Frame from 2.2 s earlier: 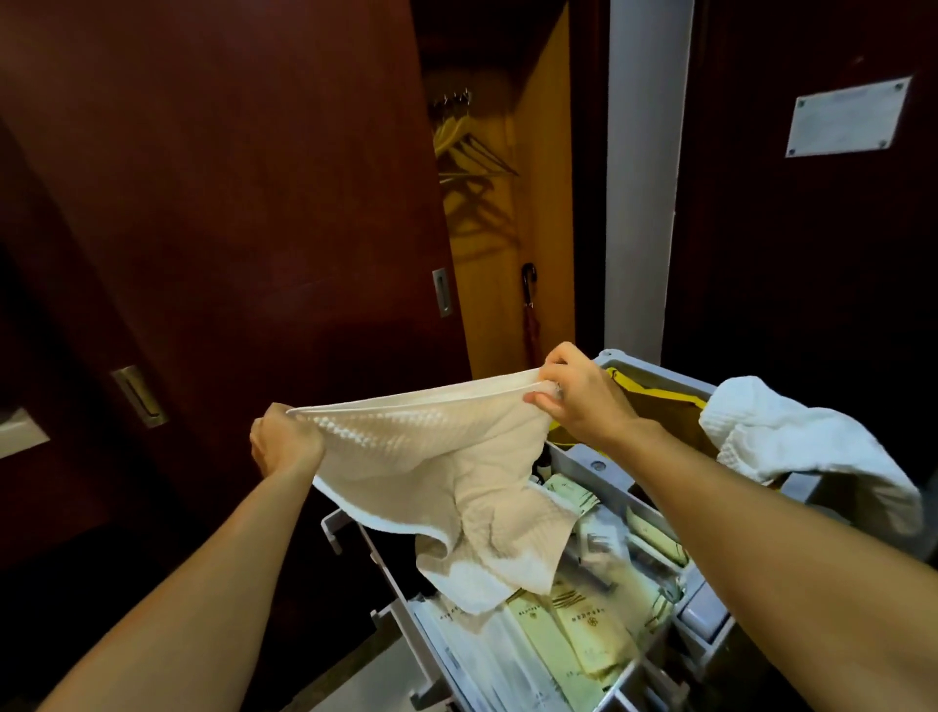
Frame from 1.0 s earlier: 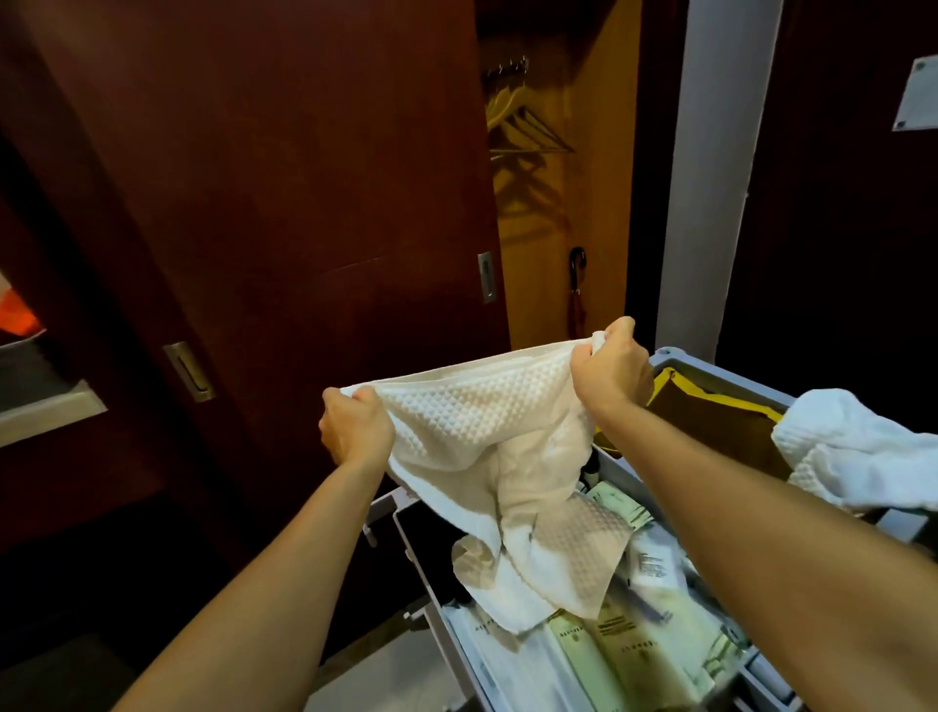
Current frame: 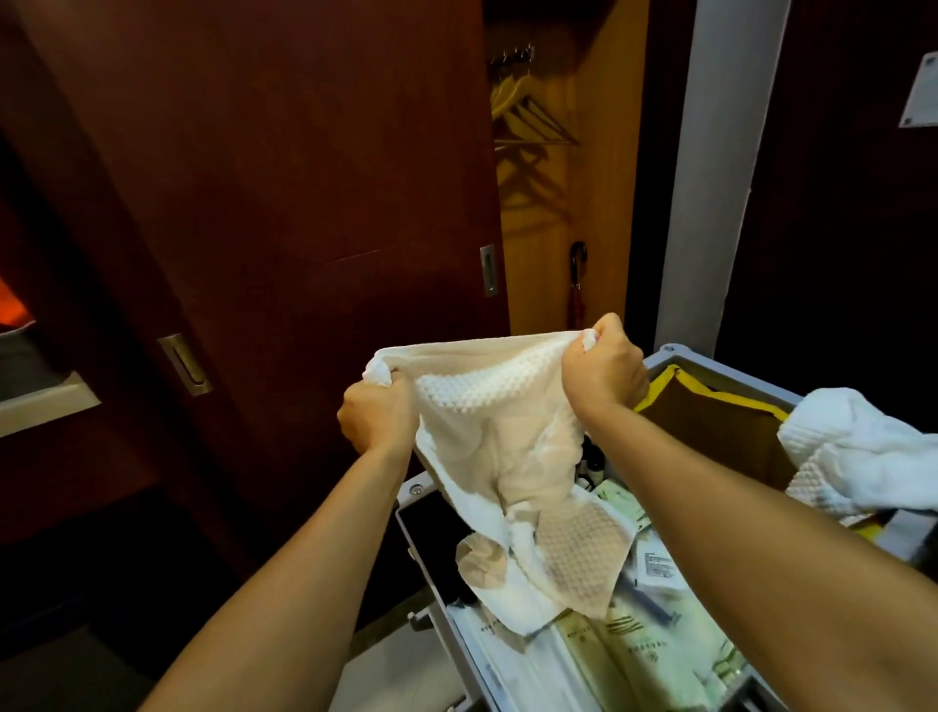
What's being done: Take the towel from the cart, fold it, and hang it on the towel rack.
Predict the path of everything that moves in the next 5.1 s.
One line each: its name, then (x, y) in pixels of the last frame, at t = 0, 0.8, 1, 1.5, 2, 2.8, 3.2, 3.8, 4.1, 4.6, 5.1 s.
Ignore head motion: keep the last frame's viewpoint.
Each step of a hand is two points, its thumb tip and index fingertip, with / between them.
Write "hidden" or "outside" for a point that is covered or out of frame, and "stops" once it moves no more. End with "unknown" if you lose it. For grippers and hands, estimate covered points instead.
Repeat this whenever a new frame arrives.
white textured towel: (510, 458) (515, 479) (522, 486) (532, 491) (532, 501) (528, 499) (527, 509) (526, 503) (525, 504) (505, 506) (513, 510)
left hand: (391, 373)/(390, 397) (383, 373)/(376, 399) (392, 369)/(384, 394) (460, 416)/(442, 439) (462, 417)/(449, 438) (478, 402)/(470, 426) (491, 424)/(493, 451) (489, 455)/(492, 418) (485, 462)/(493, 429) (411, 432)/(416, 422) (420, 442)/(425, 428)
right hand: (595, 340)/(595, 350) (611, 365)/(621, 365) (520, 383)/(557, 343) (562, 353)/(565, 366) (552, 505)/(587, 436) (506, 410)/(517, 411) (500, 429)/(510, 420) (550, 373)/(557, 373) (532, 386)/(525, 398) (517, 374)/(545, 400) (508, 427)/(494, 398)

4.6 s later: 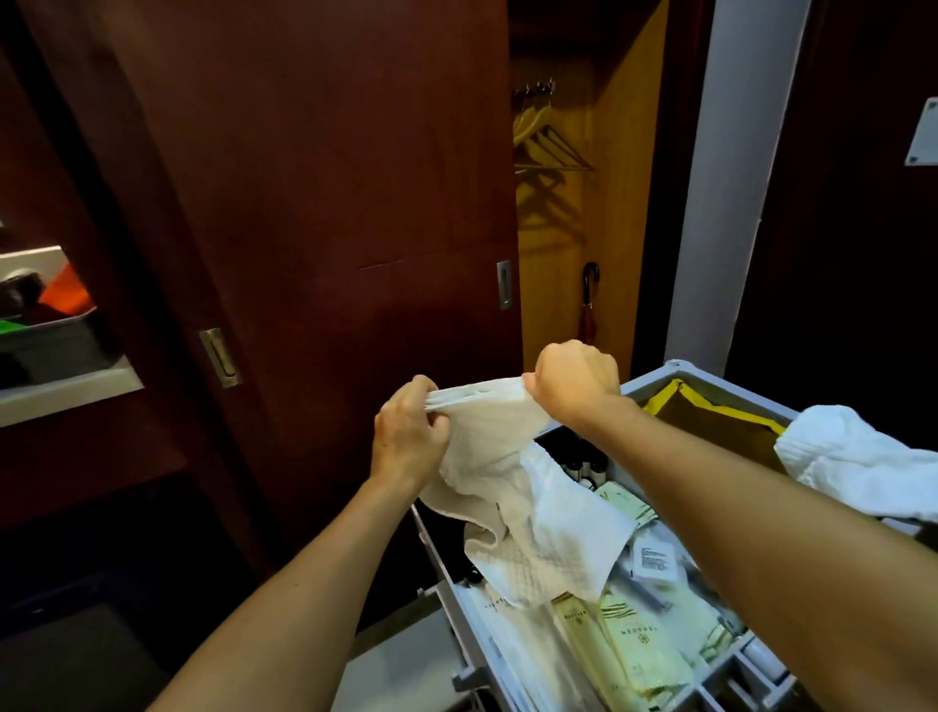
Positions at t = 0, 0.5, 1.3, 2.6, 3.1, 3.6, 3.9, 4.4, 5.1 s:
white textured towel: (513, 487) (520, 492) (511, 487) (506, 324) (506, 380) (616, 543) outside hidden hidden
left hand: (432, 416)/(437, 407) (439, 426)/(444, 414) (410, 408)/(415, 398) (413, 67)/(451, 52) (351, 64)/(369, 61) (452, 55)/(492, 97) outside/(803, 105) unknown
right hand: (529, 371)/(553, 395) (519, 418)/(507, 392) (516, 398)/(520, 410) (572, 45)/(584, 30) (550, 71)/(542, 77) (780, 104)/(773, 33) unknown

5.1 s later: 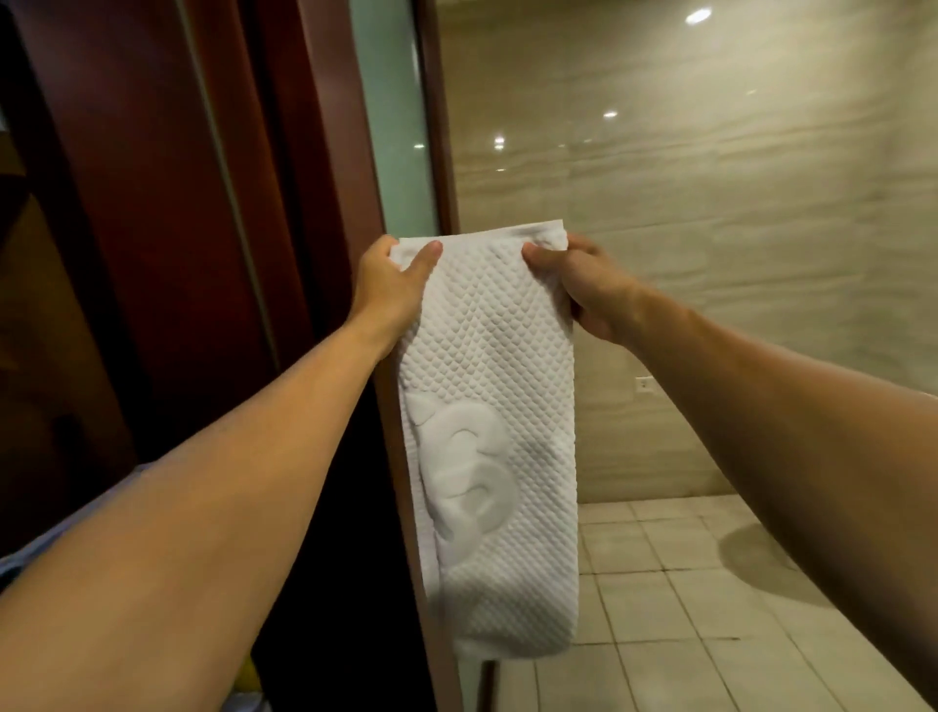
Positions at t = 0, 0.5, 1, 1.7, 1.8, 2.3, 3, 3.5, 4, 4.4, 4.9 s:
white textured towel: (492, 443) (643, 412) (781, 341) (898, 302) (911, 297) outside outside outside outside outside outside
left hand: (438, 243)/(419, 261) (604, 236)/(597, 246) (761, 242)/(753, 242) (917, 195)/(921, 198) (932, 191)/(934, 193) outside outside outside outside outside outside
right hand: (522, 252)/(517, 250) (683, 254)/(686, 263) (833, 209)/(831, 219) outside outside outside outside outside outside outside outside

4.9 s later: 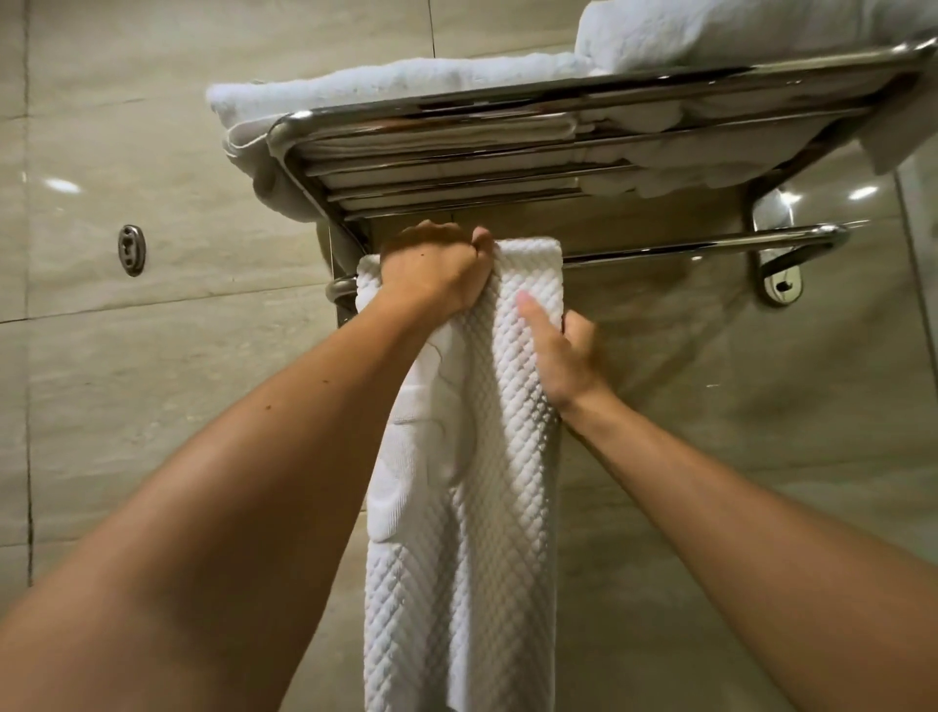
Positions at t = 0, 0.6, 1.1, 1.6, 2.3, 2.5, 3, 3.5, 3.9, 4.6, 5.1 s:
white textured towel: (466, 477) (476, 473) (481, 496) (411, 519) (453, 403) (451, 365) (456, 387) (447, 386) (440, 400) (427, 392) hidden
left hand: (482, 223)/(454, 269) (449, 245)/(403, 223) (434, 363)/(438, 376) (399, 289)/(406, 321) (358, 212)/(345, 198) (405, 213)/(386, 216) (443, 233)/(412, 264) (440, 289)/(405, 259) (473, 353)/(462, 284) outside unknown
right hand: (522, 295)/(523, 320) (493, 263)/(496, 245) (486, 274)/(493, 238) (476, 322)/(479, 354) (500, 218)/(533, 187) (504, 191)/(541, 170) (474, 221)/(510, 243) (462, 305)/(506, 256) (526, 324)/(527, 284) outside unknown

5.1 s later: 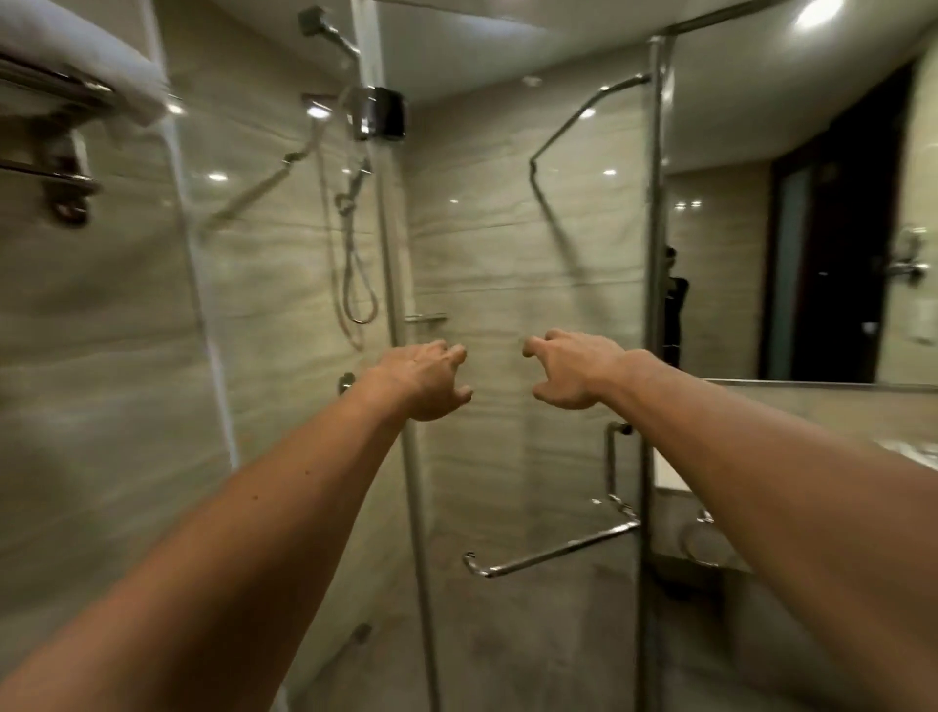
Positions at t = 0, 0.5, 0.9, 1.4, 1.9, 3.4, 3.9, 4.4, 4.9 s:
left hand: (476, 388)/(462, 354) (731, 413)/(712, 386) (860, 408)/(850, 387) outside outside unknown
right hand: (534, 385)/(523, 348) (799, 418)/(788, 386) outside outside outside unknown

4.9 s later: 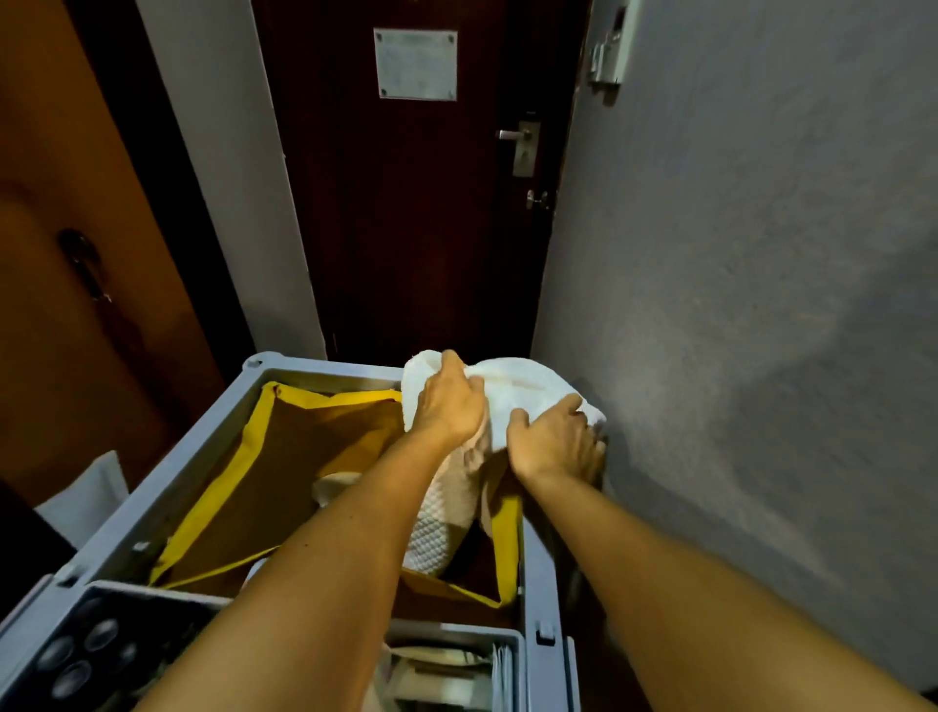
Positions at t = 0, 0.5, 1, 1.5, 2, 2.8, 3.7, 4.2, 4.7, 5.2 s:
white textured towel: (495, 411) (421, 332) (139, 500) outside outside outside outside outside outside outside
left hand: (472, 371)/(465, 373) (344, 253)/(341, 260) unknown
right hand: (522, 407)/(566, 403) (435, 300)/(453, 283) (365, 450)/(344, 363) (79, 661)/(124, 687) outside/(66, 679) outside outside outside outside outside

